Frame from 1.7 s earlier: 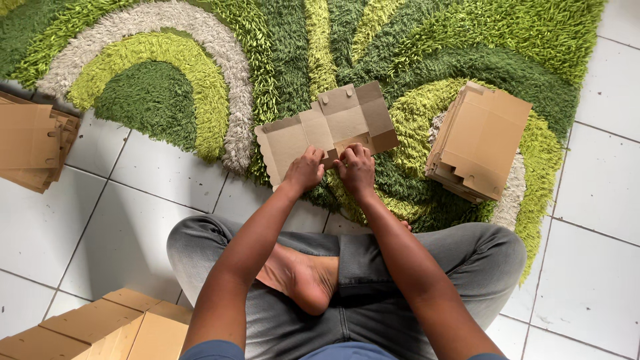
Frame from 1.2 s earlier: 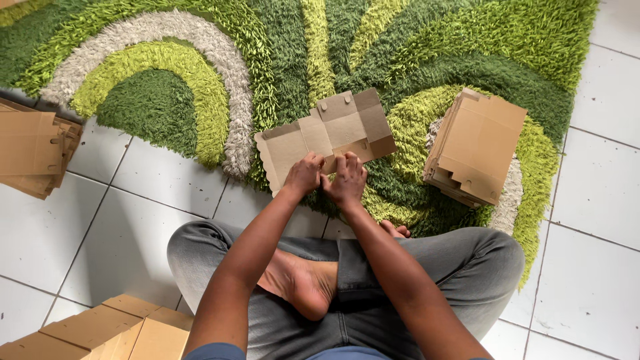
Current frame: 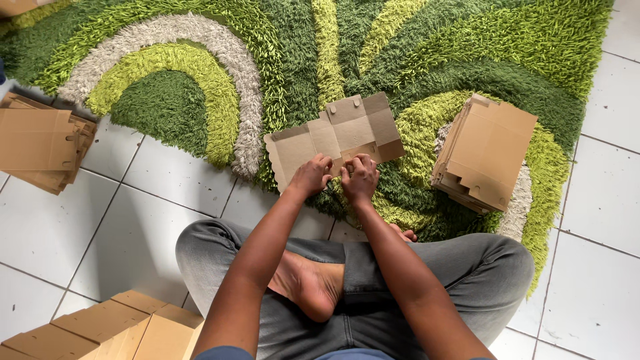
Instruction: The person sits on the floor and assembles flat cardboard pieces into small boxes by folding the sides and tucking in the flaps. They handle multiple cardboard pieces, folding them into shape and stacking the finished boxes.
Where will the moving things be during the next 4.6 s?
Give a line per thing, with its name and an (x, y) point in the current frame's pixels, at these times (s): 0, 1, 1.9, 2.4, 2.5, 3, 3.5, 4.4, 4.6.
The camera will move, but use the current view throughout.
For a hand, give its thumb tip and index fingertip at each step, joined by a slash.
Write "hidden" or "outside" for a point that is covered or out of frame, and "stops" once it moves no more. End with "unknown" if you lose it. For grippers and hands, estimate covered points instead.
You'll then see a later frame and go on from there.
left hand: (329, 177)/(330, 169) (329, 178)/(332, 165) (332, 177)/(339, 166) (330, 175)/(338, 170) (327, 177)/(339, 168) (329, 175)/(339, 169) (326, 176)/(338, 169) (323, 169)/(330, 156) (284, 161)/(278, 150)
right hand: (343, 170)/(347, 167) (346, 171)/(349, 166) (343, 171)/(349, 166) (335, 190)/(331, 176) (332, 195)/(326, 182) (334, 195)/(333, 179) (338, 200)/(330, 177) (337, 191)/(342, 173) (343, 175)/(343, 170)

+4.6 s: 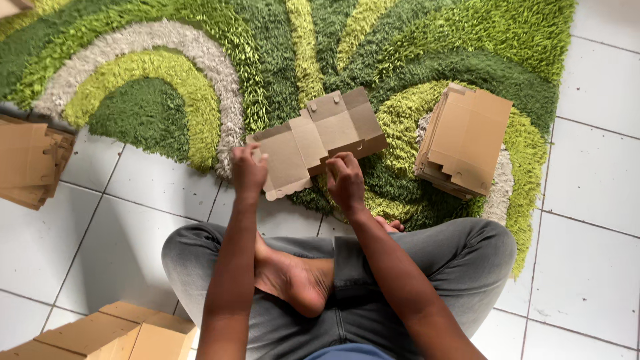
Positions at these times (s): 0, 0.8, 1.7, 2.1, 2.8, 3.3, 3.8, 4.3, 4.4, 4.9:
unfolded brown cardboard box blank: (316, 139) (315, 129) (318, 126) (306, 133) stops
left hand: (267, 159)/(261, 149) (281, 175)/(261, 161) (301, 192)/(306, 174) (308, 198)/(309, 185) (321, 181)/(314, 178) (321, 179)/(311, 163) (323, 179)/(316, 157) (317, 175)/(316, 156) (315, 175)/(315, 156) (321, 176)/(315, 156)
right hand: (327, 169)/(327, 165) (340, 153)/(342, 150) (347, 191)/(339, 177) (349, 187)/(342, 179) (332, 180)/(334, 172) (325, 181)/(337, 166) (347, 174)/(349, 162) (329, 175)/(348, 155) (321, 178)/(345, 156) (316, 180)/(340, 157)

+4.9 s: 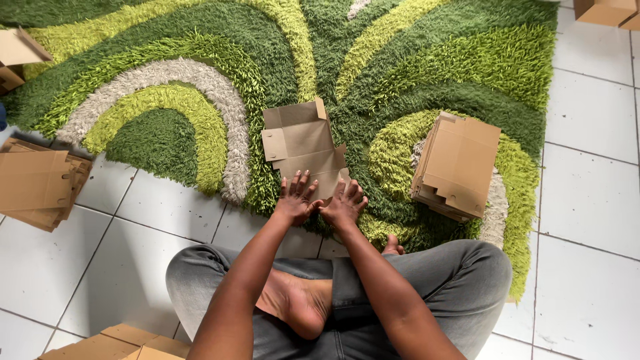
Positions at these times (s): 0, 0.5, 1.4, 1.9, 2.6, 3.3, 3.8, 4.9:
left hand: (322, 202)/(316, 183) (321, 211)/(318, 183) (300, 217)/(315, 191) (312, 215)/(314, 191) (308, 216)/(312, 192) (303, 208)/(314, 193) (307, 208)/(314, 193) (307, 216)/(312, 194)
right hand: (317, 206)/(341, 184) (319, 209)/(343, 179) (332, 204)/(360, 170) (313, 211)/(351, 176) (326, 210)/(353, 174) (319, 207)/(348, 170) (306, 213)/(326, 171) (344, 201)/(369, 171)

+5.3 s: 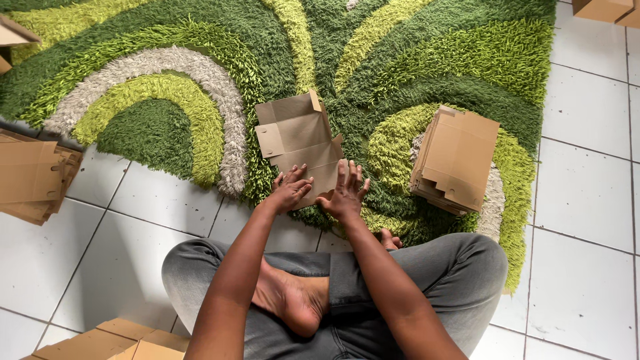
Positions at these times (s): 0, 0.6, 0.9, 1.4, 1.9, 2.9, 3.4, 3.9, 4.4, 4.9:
unfolded brown cardboard box blank: (301, 149) (300, 149) (294, 160) (294, 160) (296, 162) (303, 175) stops
left hand: (312, 185)/(313, 184) (312, 187)/(313, 183) (315, 200)/(316, 188) (253, 164)/(243, 157) (256, 165)/(249, 158) (329, 202)/(334, 194) (335, 204)/(337, 194) (340, 204)/(342, 196) (327, 195)/(332, 190) (329, 193)/(332, 184)
right hand: (318, 199)/(342, 160) (318, 199)/(347, 159) (359, 180)/(383, 155) (346, 243)/(332, 223) (335, 224)/(329, 205) (353, 205)/(349, 190) (355, 203)/(352, 190) (352, 199)/(353, 194) (352, 190)/(352, 190) (351, 189)/(356, 179)

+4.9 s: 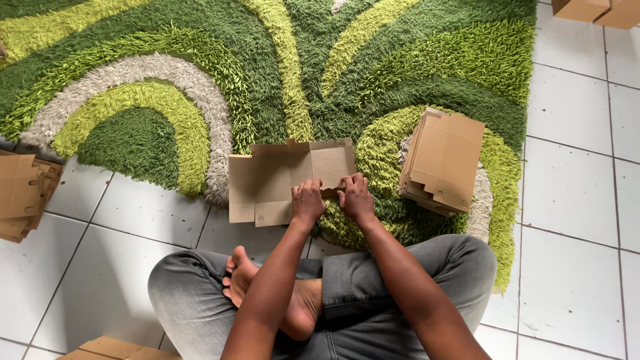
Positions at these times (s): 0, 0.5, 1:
left hand: (317, 198)/(320, 189) (334, 204)/(334, 193) (332, 205)/(331, 194)

